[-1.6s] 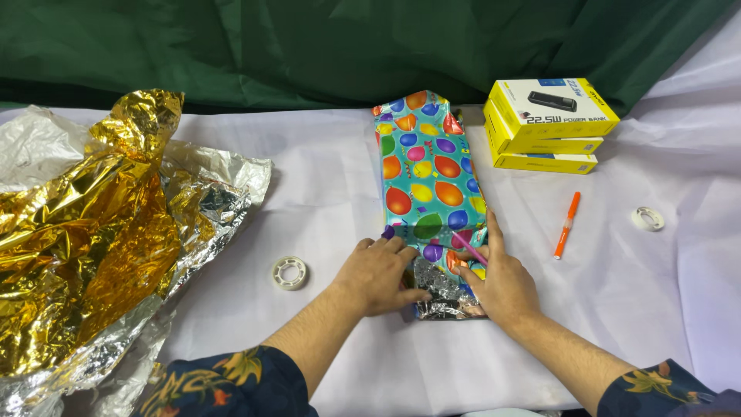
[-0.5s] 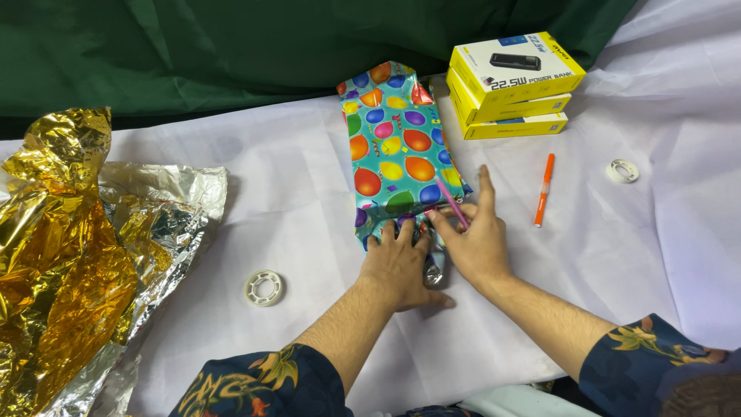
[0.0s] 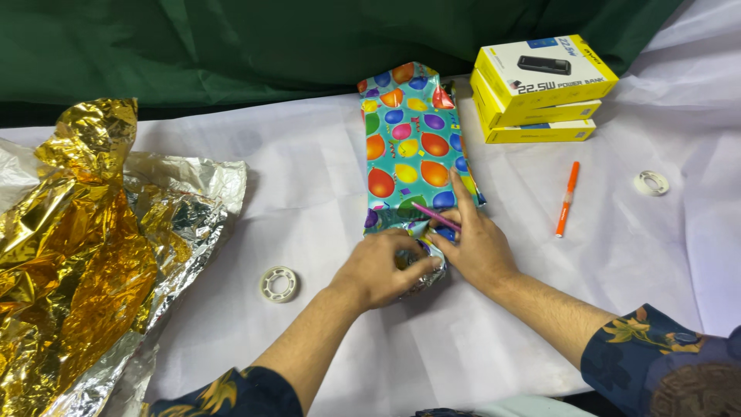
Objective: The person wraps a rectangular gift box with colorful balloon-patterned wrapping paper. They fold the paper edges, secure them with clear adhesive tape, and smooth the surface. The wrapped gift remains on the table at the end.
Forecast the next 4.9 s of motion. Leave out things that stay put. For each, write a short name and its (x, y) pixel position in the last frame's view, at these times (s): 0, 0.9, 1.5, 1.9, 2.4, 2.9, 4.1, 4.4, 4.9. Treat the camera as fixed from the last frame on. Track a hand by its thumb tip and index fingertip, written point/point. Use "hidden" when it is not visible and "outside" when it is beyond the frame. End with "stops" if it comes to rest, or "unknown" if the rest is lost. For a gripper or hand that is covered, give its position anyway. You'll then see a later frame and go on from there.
pink pen: (443, 221) (427, 226) (430, 223) (435, 217) (430, 211) (423, 228) (434, 238) (439, 231) (436, 229)
left hand: (434, 267)/(416, 259) (374, 237)/(346, 222) (398, 238)/(391, 231) (394, 243)/(400, 238) (402, 268)/(408, 242) (399, 266)/(393, 234) (402, 246)/(402, 240) (402, 234)/(397, 236) (405, 252)/(403, 231)
right hand: (430, 237)/(458, 169) (418, 243)/(433, 182) (426, 244)/(443, 178) (423, 244)/(444, 178) (411, 223)/(439, 170) (405, 248)/(427, 187) (407, 264)/(443, 187) (418, 250)/(459, 183) (426, 234)/(450, 180)

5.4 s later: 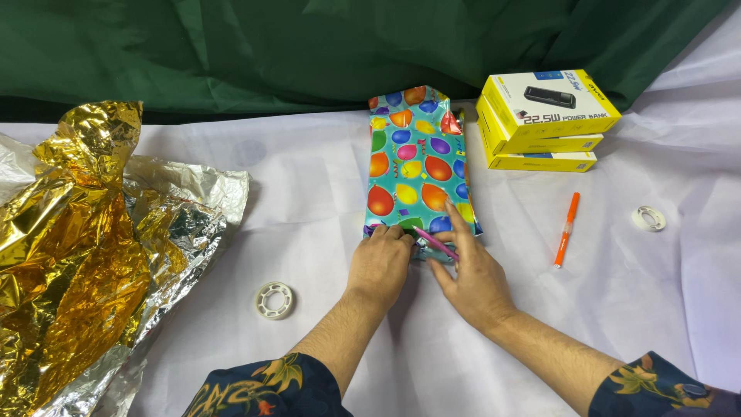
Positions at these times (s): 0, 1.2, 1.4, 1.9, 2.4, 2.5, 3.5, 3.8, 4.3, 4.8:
pink pen: (441, 248) (438, 242) (438, 237) (439, 234) (452, 189) (456, 173) (472, 121) (472, 108) (477, 97) (476, 81)
left hand: (406, 253)/(407, 247) (401, 249)/(402, 245) (405, 249)/(399, 238) (408, 240)/(400, 238) (420, 195)/(409, 194) (422, 177)/(410, 180) (428, 132)/(416, 128) (425, 123)/(410, 121) (425, 131)/(424, 129) (422, 131)/(419, 130)
right hand: (428, 267)/(453, 202) (432, 258)/(444, 198) (432, 250)/(440, 192) (425, 253)/(440, 193) (430, 220)/(454, 142) (432, 209)/(456, 130) (435, 142)/(468, 84) (430, 133)/(463, 77) (436, 127)/(453, 90) (435, 111)/(434, 100)

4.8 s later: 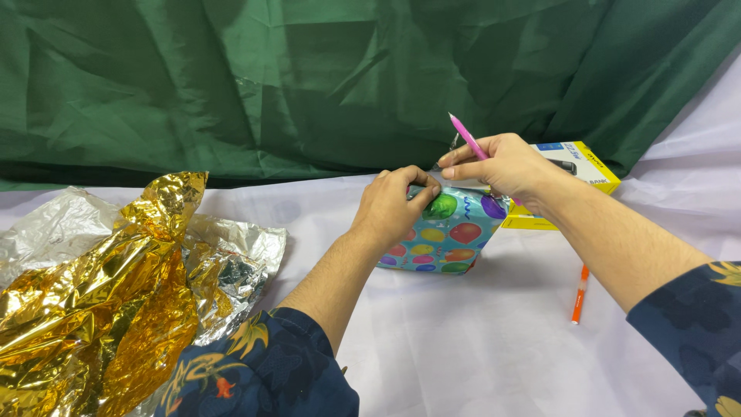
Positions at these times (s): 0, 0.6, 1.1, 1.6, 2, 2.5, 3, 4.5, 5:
pink pen: (479, 153) (480, 160) (471, 165) (469, 174) (467, 182) (478, 148) (480, 141) (462, 155) (466, 157)
left hand: (436, 193)/(434, 192) (439, 195)/(442, 190) (450, 201)/(440, 199) (452, 202)/(439, 202) (450, 203)/(442, 196) (421, 187)/(429, 184) (417, 177)/(409, 168) (436, 179)/(418, 179) (446, 230)/(419, 182)
right hand: (447, 177)/(445, 168) (447, 186)/(443, 180) (450, 190)/(454, 197) (449, 203)/(454, 195) (454, 208)/(459, 202) (446, 166)/(455, 167) (438, 160)/(440, 167) (437, 182)/(451, 183) (434, 183)/(442, 181)

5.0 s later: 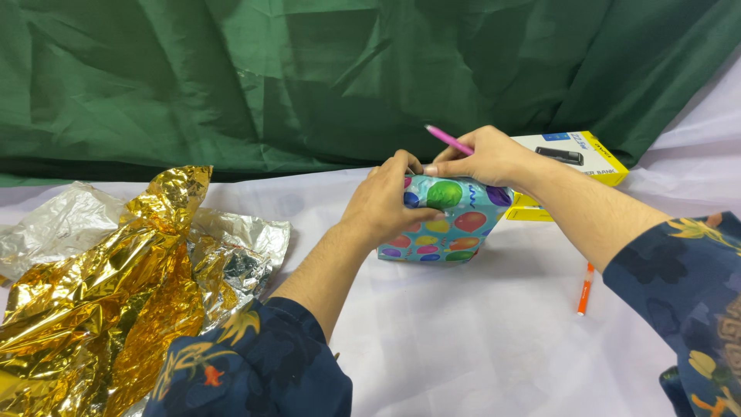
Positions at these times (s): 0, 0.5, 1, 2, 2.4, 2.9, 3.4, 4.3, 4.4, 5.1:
box in balloon-patterned wrapping paper: (440, 222) (440, 244) (432, 263) (402, 246) (408, 248) (403, 249) (400, 247) (399, 249) (400, 249) (406, 240)
pink pen: (464, 148) (515, 211) (486, 215) (464, 227) (463, 257) (463, 267) (490, 278) (482, 290) stops
left hand: (443, 222)/(417, 174) (365, 182)/(349, 203) (337, 240)/(338, 265) (386, 239)/(392, 257) (396, 289)/(364, 241) (422, 331)/(407, 309) (396, 324)/(411, 302) (370, 333)/(381, 310) (373, 333)/(378, 306) (399, 341)/(421, 288)
right hand: (432, 175)/(440, 172) (480, 162)/(470, 199) (455, 227)/(458, 240) (432, 242)/(441, 239) (445, 283)/(445, 277) (447, 276)/(452, 280) (484, 279)/(488, 281) (415, 335)/(410, 304) (419, 346)/(411, 305) (448, 299)/(472, 279)

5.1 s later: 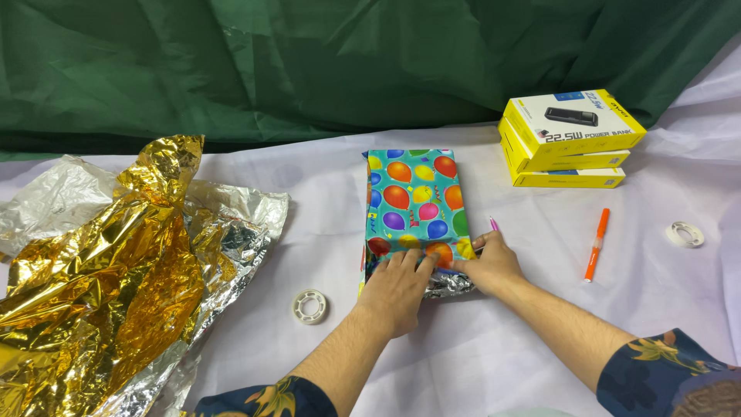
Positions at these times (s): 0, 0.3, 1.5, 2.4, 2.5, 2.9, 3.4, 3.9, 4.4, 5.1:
roll of clear tape: (309, 307) (309, 307) (328, 279) (385, 263) (389, 259) (387, 257) (387, 256) (390, 253) (391, 252) (388, 247)
left hand: (408, 311)/(430, 258) (411, 315)/(430, 256) (331, 304)/(312, 269) (385, 260)/(376, 254) (385, 248)/(385, 245) (385, 227)/(391, 240) (385, 227)/(393, 243) (389, 223)/(397, 238) (387, 222)/(395, 237) (384, 218)/(394, 228)
right hand: (457, 266)/(482, 246) (448, 264)/(461, 242) (364, 275)/(364, 246) (402, 244)/(397, 259) (405, 240)/(396, 262) (399, 239)/(383, 268) (400, 242)/(393, 268) (399, 239)/(397, 264) (402, 244)/(396, 262) (405, 244)/(394, 256)

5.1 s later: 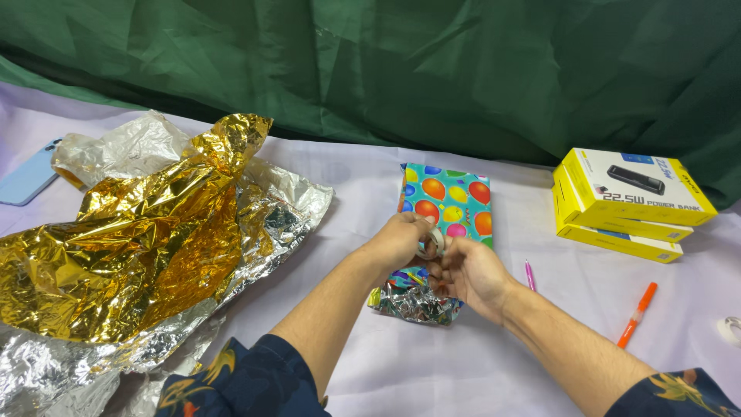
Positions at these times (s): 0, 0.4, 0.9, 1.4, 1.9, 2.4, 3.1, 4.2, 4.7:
roll of clear tape: (431, 244) (431, 239) (432, 231) (432, 223) (428, 219) (429, 220) (438, 220) (441, 227) (437, 229)
left hand: (431, 219)/(437, 231) (431, 214)/(437, 229) (429, 207)/(436, 222) (419, 204)/(438, 212) (413, 202)/(443, 207) (421, 198)/(441, 198) (435, 192)/(455, 210) (426, 202)/(445, 221) (434, 205)/(445, 222)
right hand: (445, 249)/(432, 257) (447, 232)/(437, 252) (448, 224)/(436, 245) (454, 218)/(439, 234) (448, 211)/(434, 229) (439, 209)/(442, 235) (450, 204)/(445, 243) (461, 222)/(445, 246) (447, 215)/(440, 253)

